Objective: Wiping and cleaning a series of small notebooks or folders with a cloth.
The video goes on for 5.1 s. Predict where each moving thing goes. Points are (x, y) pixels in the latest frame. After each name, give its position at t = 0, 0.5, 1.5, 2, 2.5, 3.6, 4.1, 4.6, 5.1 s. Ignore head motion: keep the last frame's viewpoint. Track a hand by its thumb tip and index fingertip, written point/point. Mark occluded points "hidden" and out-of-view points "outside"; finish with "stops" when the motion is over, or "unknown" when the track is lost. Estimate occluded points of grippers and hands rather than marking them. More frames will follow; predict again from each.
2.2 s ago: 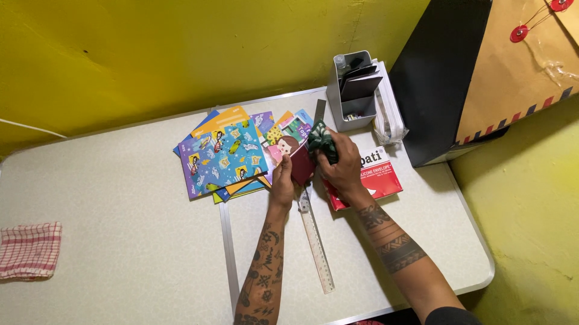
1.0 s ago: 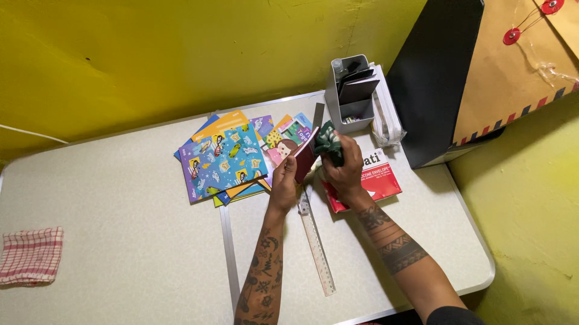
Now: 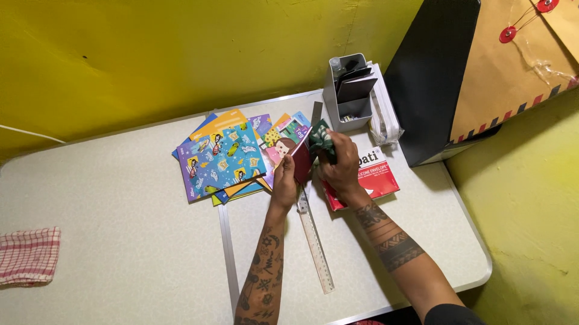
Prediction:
left hand: (286, 155)/(307, 152) (282, 156)/(301, 148) (285, 156)/(305, 148) (283, 154)/(304, 148) (280, 154)/(302, 150) (278, 154)/(300, 147) stops

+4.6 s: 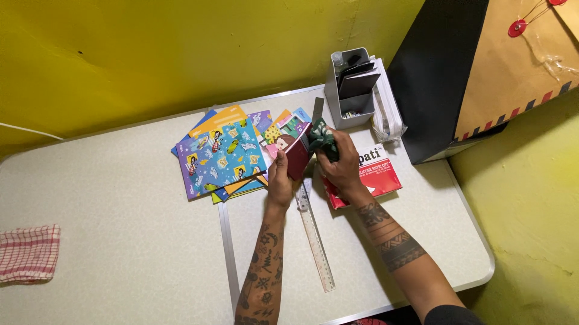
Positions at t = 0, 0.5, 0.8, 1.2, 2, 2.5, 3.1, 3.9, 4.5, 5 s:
left hand: (278, 151)/(297, 141) (281, 150)/(300, 141) (281, 150)/(301, 143) (281, 150)/(302, 142) (281, 150)/(302, 144) (278, 149)/(300, 142) (281, 151)/(302, 144) (285, 151)/(306, 146) (290, 151)/(305, 151) (286, 151)/(302, 150)

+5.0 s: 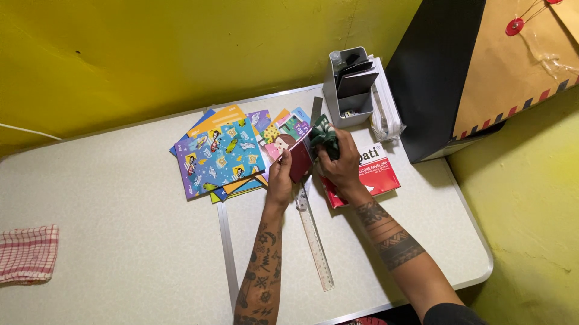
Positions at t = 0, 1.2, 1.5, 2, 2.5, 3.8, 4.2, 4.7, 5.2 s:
dark green patterned cloth: (323, 136) (315, 147) (318, 141) (316, 143) (314, 144) (316, 142) (310, 150) stops
right hand: (320, 147)/(330, 126) (313, 160)/(319, 136) (315, 151)/(324, 131) (316, 155)/(322, 134) (313, 157)/(318, 135) (316, 154)/(321, 131) (316, 164)/(314, 137) stops

